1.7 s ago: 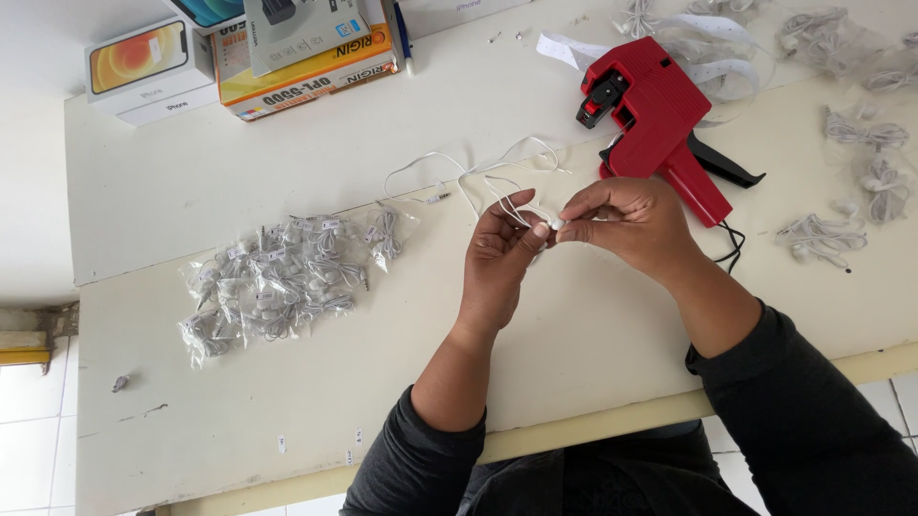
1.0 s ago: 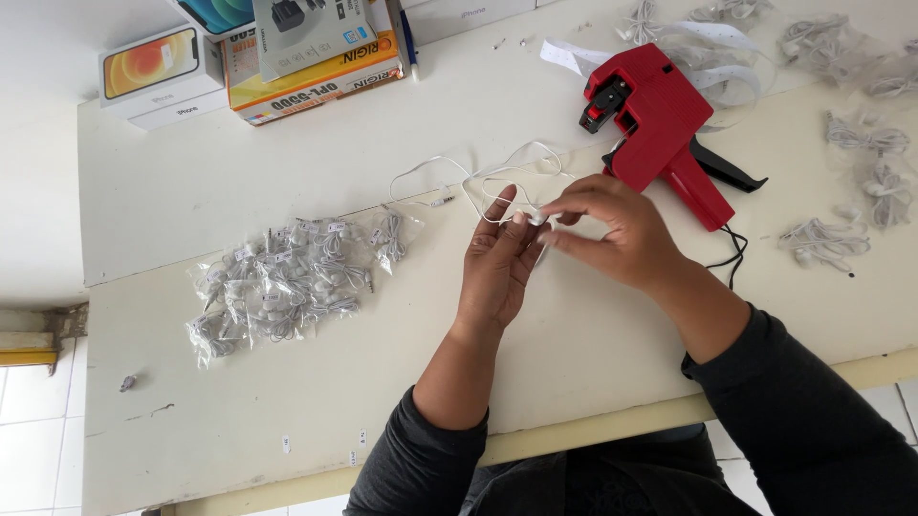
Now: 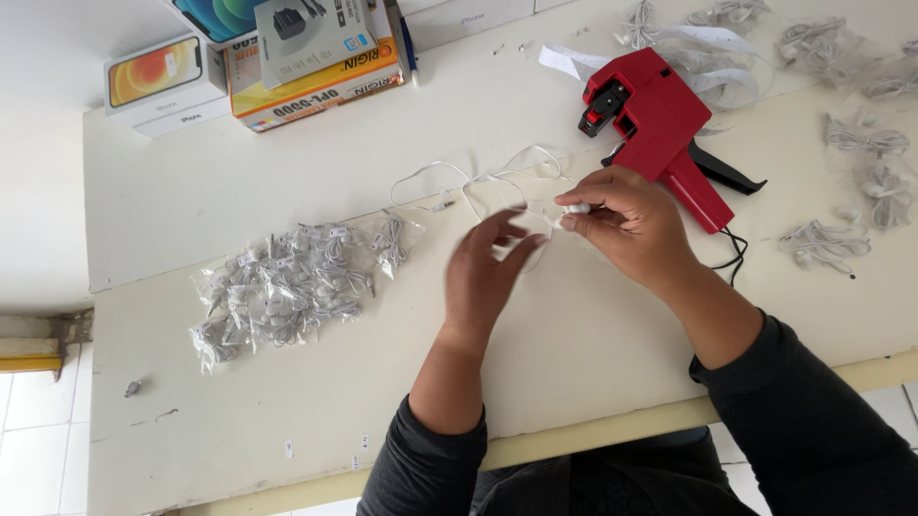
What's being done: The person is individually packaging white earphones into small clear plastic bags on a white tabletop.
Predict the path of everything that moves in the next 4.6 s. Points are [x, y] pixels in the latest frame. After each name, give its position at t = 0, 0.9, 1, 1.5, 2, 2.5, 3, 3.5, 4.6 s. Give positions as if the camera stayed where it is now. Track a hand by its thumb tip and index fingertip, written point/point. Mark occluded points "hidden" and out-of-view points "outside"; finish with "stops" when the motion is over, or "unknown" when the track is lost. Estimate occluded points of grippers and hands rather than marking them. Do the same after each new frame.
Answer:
white wired earphones: [519, 201] [530, 214] [531, 214] [539, 213] [531, 219] [532, 227] [540, 226] stops
left hand: [550, 242]/[522, 210] [542, 232]/[524, 194] [542, 232]/[533, 205] [533, 227]/[539, 209] [502, 218]/[496, 199] [532, 235]/[529, 225] [516, 223]/[519, 197] [561, 249]/[548, 218] [538, 235]/[537, 214]
right hand: [566, 218]/[564, 203] [557, 229]/[554, 220] [559, 226]/[554, 221] [586, 207]/[584, 200] [559, 243]/[561, 236] [539, 248]/[532, 227] [553, 235]/[555, 223] [570, 222]/[575, 214] [558, 238]/[564, 188]

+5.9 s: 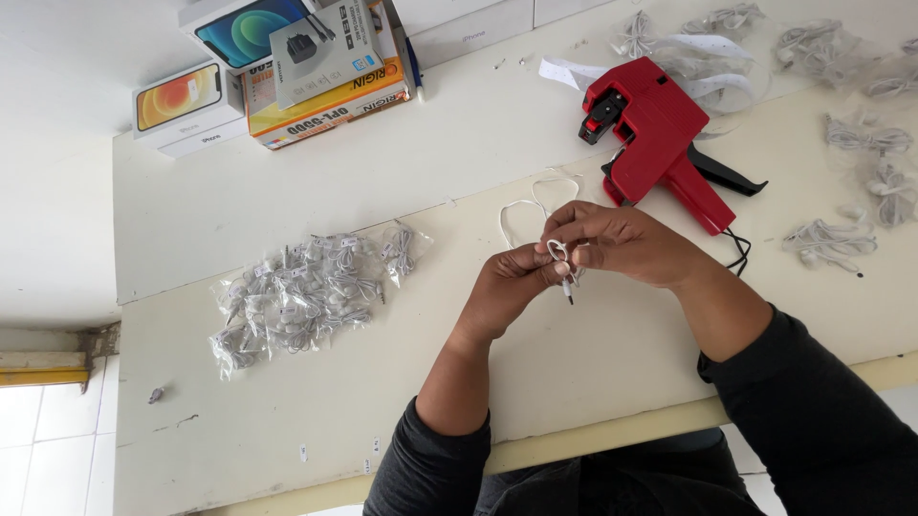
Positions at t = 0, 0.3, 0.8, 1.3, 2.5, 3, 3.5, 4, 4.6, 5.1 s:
white wired earphones: [556, 247] [561, 246] [560, 241] [523, 239] [546, 233] [536, 232] [515, 233] [520, 234] [538, 233] [556, 238]
left hand: [574, 266]/[575, 265] [571, 266]/[574, 262] [567, 260]/[566, 251] [500, 225]/[506, 217] [558, 246]/[554, 241] [544, 239]/[542, 235] [508, 224]/[517, 227] [495, 222]/[499, 223] [539, 234]/[537, 235] [563, 250]/[559, 246]
right hand: [573, 257]/[545, 249] [569, 244]/[560, 245] [563, 240]/[555, 235] [546, 265]/[543, 260] [563, 222]/[562, 211] [556, 240]/[540, 228] [545, 249]/[534, 213] [555, 254]/[554, 243] [583, 213]/[577, 207] [574, 220]/[573, 214]

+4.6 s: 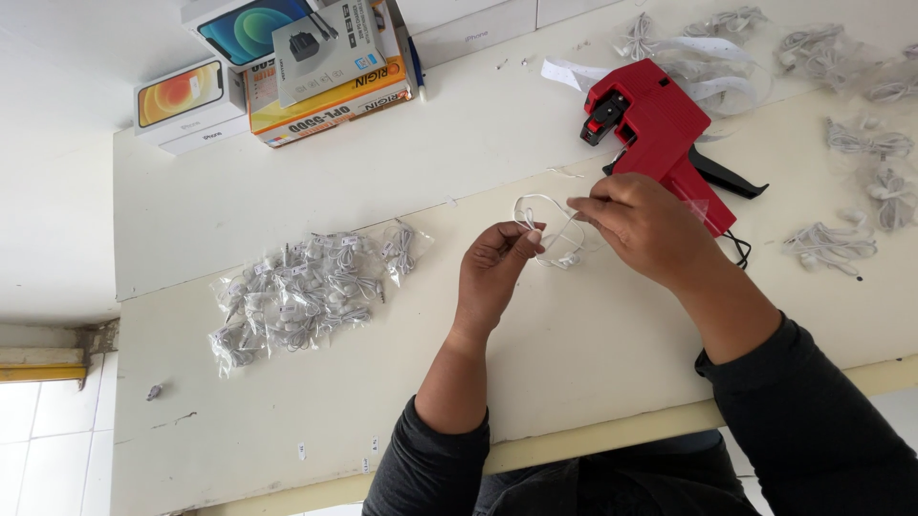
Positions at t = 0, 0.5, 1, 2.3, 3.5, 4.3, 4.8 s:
white wired earphones: [538, 232] [556, 237] [553, 239] [560, 236] [544, 235] [546, 239] [526, 233]
left hand: [538, 233]/[537, 235] [563, 249]/[559, 246] [560, 248]/[559, 244] [569, 254]/[565, 265] [542, 239]/[549, 250] [553, 242]/[565, 240] [516, 226]/[536, 233]
right hand: [583, 212]/[577, 207] [574, 220]/[573, 214] [559, 233]/[559, 223] [563, 229]/[559, 224] [570, 251]/[550, 217] [554, 276]/[534, 217] [543, 274]/[536, 204]

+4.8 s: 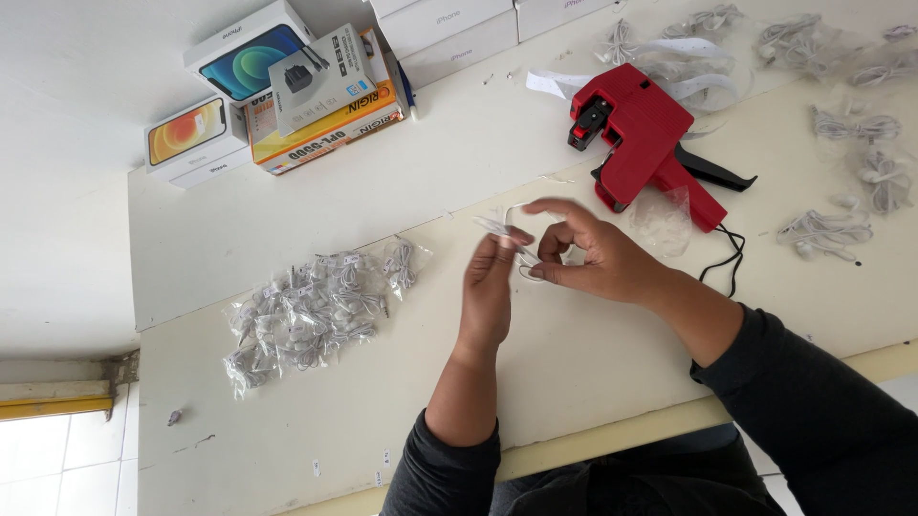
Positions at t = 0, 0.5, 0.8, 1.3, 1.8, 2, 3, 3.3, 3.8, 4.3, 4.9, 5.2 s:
white wired earphones: [516, 241] [537, 247] [550, 250] [544, 251] [525, 243] [526, 248] [494, 236] [489, 234] [538, 238] [577, 245] [536, 236] [537, 236]
left hand: [505, 235]/[526, 240] [529, 245]/[535, 259] [545, 257]/[546, 262] [552, 255]/[560, 250] [523, 236]/[544, 243] [521, 245]/[538, 258] [491, 239]/[514, 249] [484, 235]/[505, 243] [539, 248]/[542, 263] [585, 265]/[577, 284] [529, 245]/[546, 256] [529, 245]/[546, 255]
right hand: [536, 280]/[524, 212] [572, 258]/[555, 245] [579, 252]/[559, 228] [559, 273]/[539, 231] [535, 279]/[526, 220] [549, 252]/[542, 233] [523, 294]/[513, 252] [540, 297]/[528, 281] [583, 234]/[555, 207] [595, 195]/[578, 204] [551, 234]/[548, 227] [567, 217]/[566, 211]

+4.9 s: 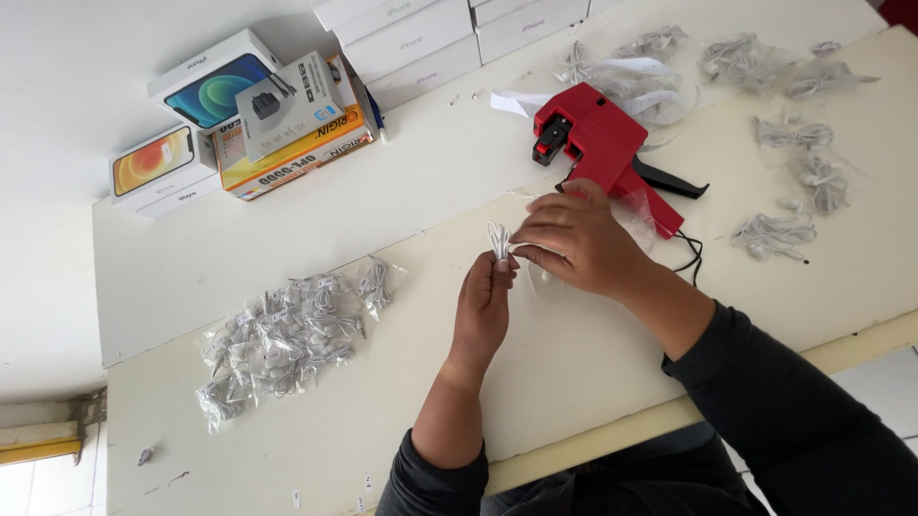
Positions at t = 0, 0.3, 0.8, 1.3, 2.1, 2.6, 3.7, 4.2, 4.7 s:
white wired earphones: [505, 251] [506, 251] [510, 252] [518, 253] [485, 250] [439, 250] [515, 248] [503, 244] [508, 248]
left hand: [498, 260]/[516, 270] [498, 259]/[515, 268] [507, 263]/[516, 282] [514, 261]/[528, 273] [482, 259]/[500, 274] [430, 252]/[448, 256] [517, 254]/[529, 264] [498, 256]/[517, 258] [505, 254]/[521, 253]
right hand: [519, 248]/[516, 242] [534, 231]/[532, 225] [521, 243]/[525, 236] [525, 241]/[528, 233] [511, 294]/[493, 237] [533, 298]/[526, 289] [548, 224]/[528, 219] [532, 245]/[509, 212] [515, 288]/[494, 220]

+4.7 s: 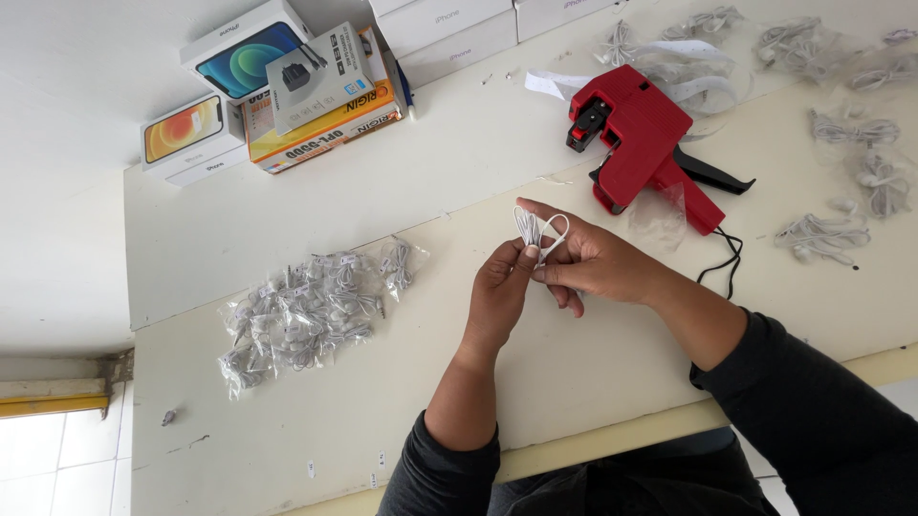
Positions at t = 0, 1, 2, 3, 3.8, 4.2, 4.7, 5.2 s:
white wired earphones: [535, 236] [542, 241] [545, 242] [498, 228] [482, 230] [497, 230] [530, 230] [543, 237]
thin white twist tie: [554, 179] [554, 179] [554, 179] [554, 179] [554, 179] [547, 191] [550, 202] [555, 235]
left hand: [532, 243]/[548, 242] [538, 247]/[542, 260] [539, 254]/[558, 269] [498, 236]/[523, 248] [481, 241]/[496, 257] [492, 240]/[513, 255] [525, 244]/[541, 260] [534, 248]/[550, 266]
right hand: [540, 278]/[522, 207] [557, 242]/[554, 237] [549, 256]/[534, 209] [518, 276]/[517, 231] [558, 194]/[561, 195] [558, 190]/[565, 191] [562, 205]/[550, 194] [551, 241]/[542, 243]

